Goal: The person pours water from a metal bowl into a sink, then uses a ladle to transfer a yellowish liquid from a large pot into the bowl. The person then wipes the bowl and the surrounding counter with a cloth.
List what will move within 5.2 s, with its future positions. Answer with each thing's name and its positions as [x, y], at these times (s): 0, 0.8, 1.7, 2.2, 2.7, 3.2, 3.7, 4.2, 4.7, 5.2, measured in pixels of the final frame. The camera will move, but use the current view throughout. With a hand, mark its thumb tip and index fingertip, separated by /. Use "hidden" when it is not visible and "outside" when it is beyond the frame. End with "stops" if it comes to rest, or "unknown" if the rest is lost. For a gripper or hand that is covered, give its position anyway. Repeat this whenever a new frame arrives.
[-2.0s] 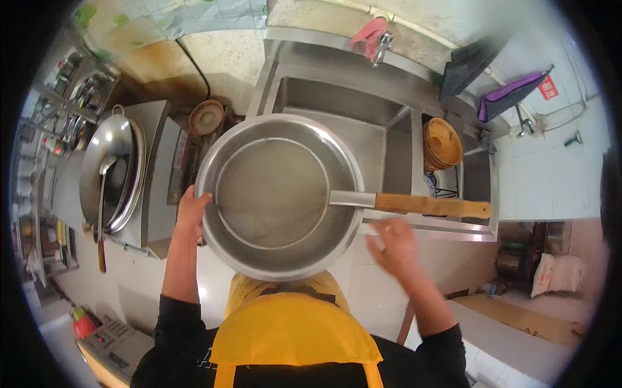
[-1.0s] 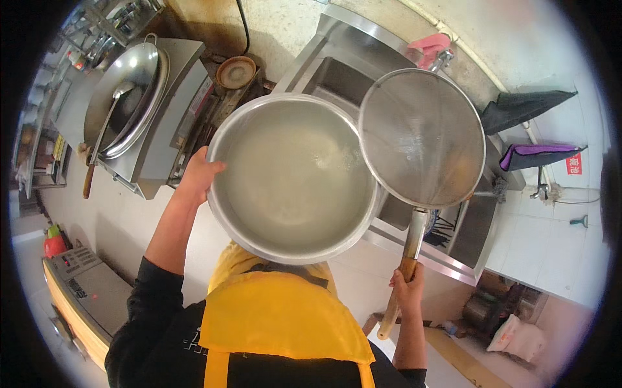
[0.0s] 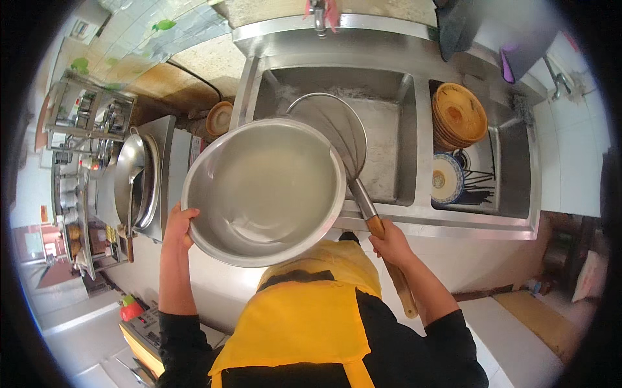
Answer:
large steel bowl: [263, 192] [249, 154] [260, 145] [229, 154] [228, 169] [234, 177] [254, 184] [237, 217] [181, 311] [149, 312]
mesh strainer with wooden handle: [332, 134] [331, 146] [322, 156] [364, 155] [542, 181] [517, 176] [494, 113] [478, 134] hidden hidden
left hand: [196, 211]/[195, 199] [186, 153]/[184, 137] [209, 204]/[204, 199] [184, 205]/[166, 187] [187, 215]/[175, 199] [196, 230]/[184, 217] [219, 241]/[211, 237] [238, 252]/[239, 246] [212, 337]/[216, 334] [176, 349]/[182, 341]
right hand: [371, 237]/[377, 229] [366, 236]/[372, 228] [367, 236]/[370, 229] [380, 260]/[384, 251] [491, 274]/[509, 263] [482, 256]/[500, 241] [483, 194]/[498, 180] [330, 199]/[328, 190] [215, 287]/[219, 281] [166, 291]/[169, 288]

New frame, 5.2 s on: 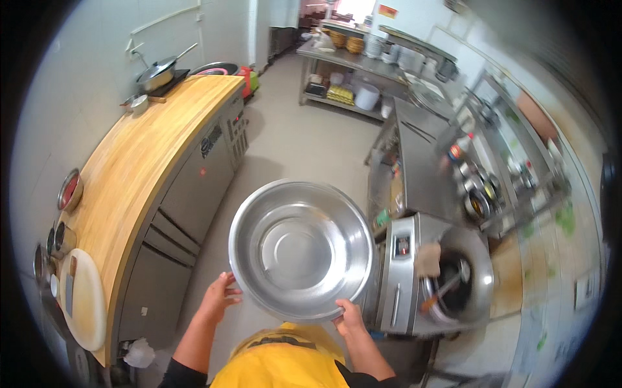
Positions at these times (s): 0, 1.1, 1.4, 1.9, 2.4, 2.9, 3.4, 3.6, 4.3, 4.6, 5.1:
large steel bowl: [301, 250] [393, 104] [415, 106] [427, 136] [429, 103] stops
large round steel pot lid: [429, 95] [429, 95] [429, 95] [429, 95] [429, 95] [435, 110] [453, 97] [446, 97] [359, 65] [321, 57] [231, 76]
left hand: [225, 274]/[234, 276] [279, 120]/[275, 120] [299, 108]/[294, 110] [336, 90]/[333, 91] [345, 81]/[340, 82] [335, 97]/[330, 99] [341, 93]/[336, 96] [338, 96]/[333, 99] [308, 102]/[304, 107] [282, 101]/[277, 107] [285, 115]/[286, 123]
right hand: [336, 301]/[334, 297] [401, 131]/[401, 135] [421, 127]/[420, 130] [444, 144]/[451, 150] [437, 107]/[441, 109] [444, 118]/[447, 120] [458, 110]/[459, 114] [455, 108]/[455, 112] unknown

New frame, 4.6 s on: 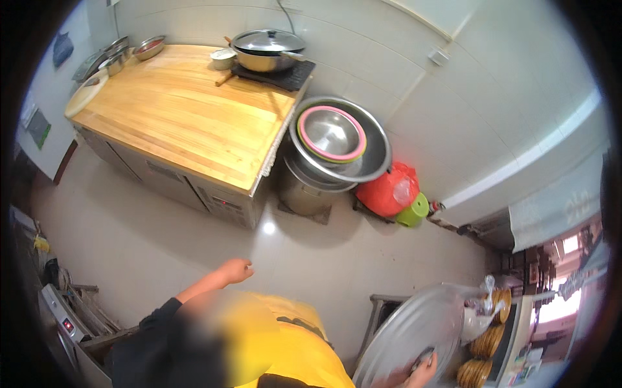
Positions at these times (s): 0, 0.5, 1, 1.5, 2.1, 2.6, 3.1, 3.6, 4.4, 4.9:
large round steel pot lid: [412, 339] [363, 169] [330, 142] hidden hidden hidden hidden hidden hidden hidden
left hand: [252, 272]/[249, 265] [211, 276]/[204, 277] [272, 316]/[266, 321] [336, 357]/[334, 360] outside/[364, 387] outside outside outside outside outside
right hand: [425, 358]/[432, 352] [373, 160]/[376, 154] [336, 131]/[333, 129] [277, 236]/[269, 236] outside unknown

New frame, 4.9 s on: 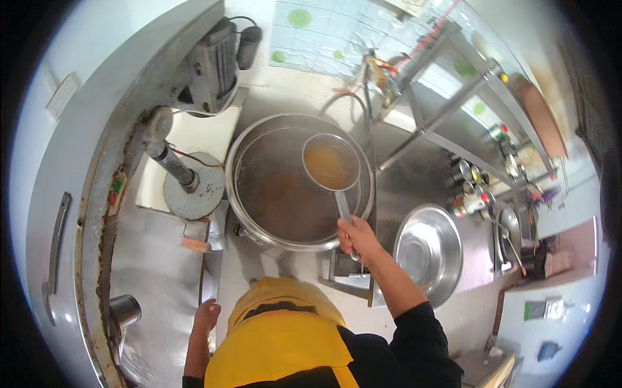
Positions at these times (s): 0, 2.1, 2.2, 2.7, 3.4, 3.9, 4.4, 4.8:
steel ladle: [330, 163] [339, 177] [331, 174] [288, 171] [345, 176] [431, 259] [442, 274] [462, 263]
left hand: [218, 306]/[213, 301] [212, 324]/[208, 321] [215, 341]/[209, 338] [237, 362]/[232, 360] [213, 309]/[210, 303] [223, 295]/[220, 288] stops
right hand: [339, 220]/[342, 231] [339, 208]/[344, 207] [331, 206]/[336, 203] [292, 205]/[296, 209] [358, 237]/[363, 245] [416, 304]/[415, 314] [428, 311]/[427, 316] [438, 311]/[446, 311]

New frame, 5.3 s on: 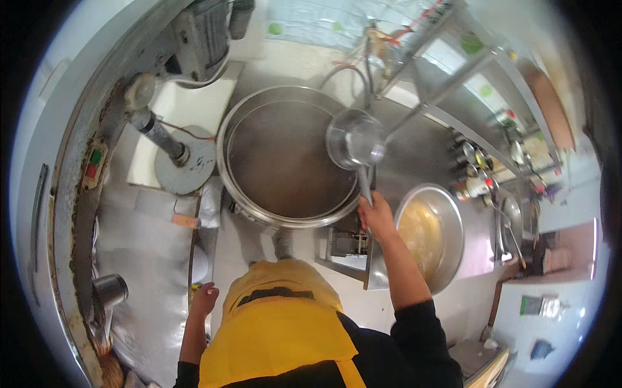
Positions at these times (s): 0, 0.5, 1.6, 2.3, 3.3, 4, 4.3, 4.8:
steel ladle: [355, 141] [320, 151] [331, 141] [435, 245] [461, 217] [319, 148] [280, 149] [280, 132]
left hand: [215, 290]/[211, 285] [223, 341]/[219, 338] [219, 263]/[218, 259] [213, 261]/[214, 257] [221, 275]/[217, 270] [229, 350]/[223, 347] [246, 355]/[241, 352] [216, 315]/[213, 312]
right hand: [360, 200]/[363, 204] [315, 187]/[320, 186] [337, 205]/[342, 219] [412, 284]/[409, 293] [436, 268]/[442, 269] [314, 182]/[318, 182] [284, 183]/[285, 188] [296, 180]/[303, 188]

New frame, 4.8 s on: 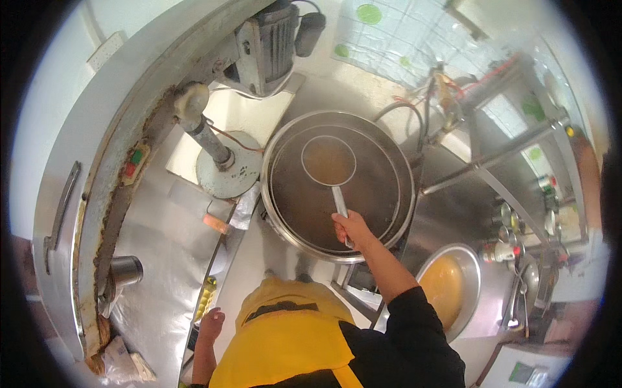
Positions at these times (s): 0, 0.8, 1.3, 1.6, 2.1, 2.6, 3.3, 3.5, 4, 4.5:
steel ladle: [328, 161] [457, 292] [480, 316] [484, 303] [378, 181] [350, 181] [330, 156] [366, 164] [455, 272] [468, 314]
left hand: [221, 315]/[218, 310] [236, 277]/[235, 269] [233, 270]/[232, 262] [238, 280]/[237, 272] [229, 304]/[225, 298] [231, 348]/[229, 346] [220, 317]/[219, 313] [222, 304]/[221, 301] [231, 285]/[230, 280] [238, 280]/[237, 274]
right hand: [334, 212]/[339, 222] [426, 336]/[421, 346] [445, 355]/[445, 359] [447, 349]/[453, 350] [377, 220]/[378, 224] [337, 219]/[341, 220] [334, 207]/[338, 216] [365, 227]/[368, 237] [425, 329]/[421, 342] [436, 349]/[432, 355]

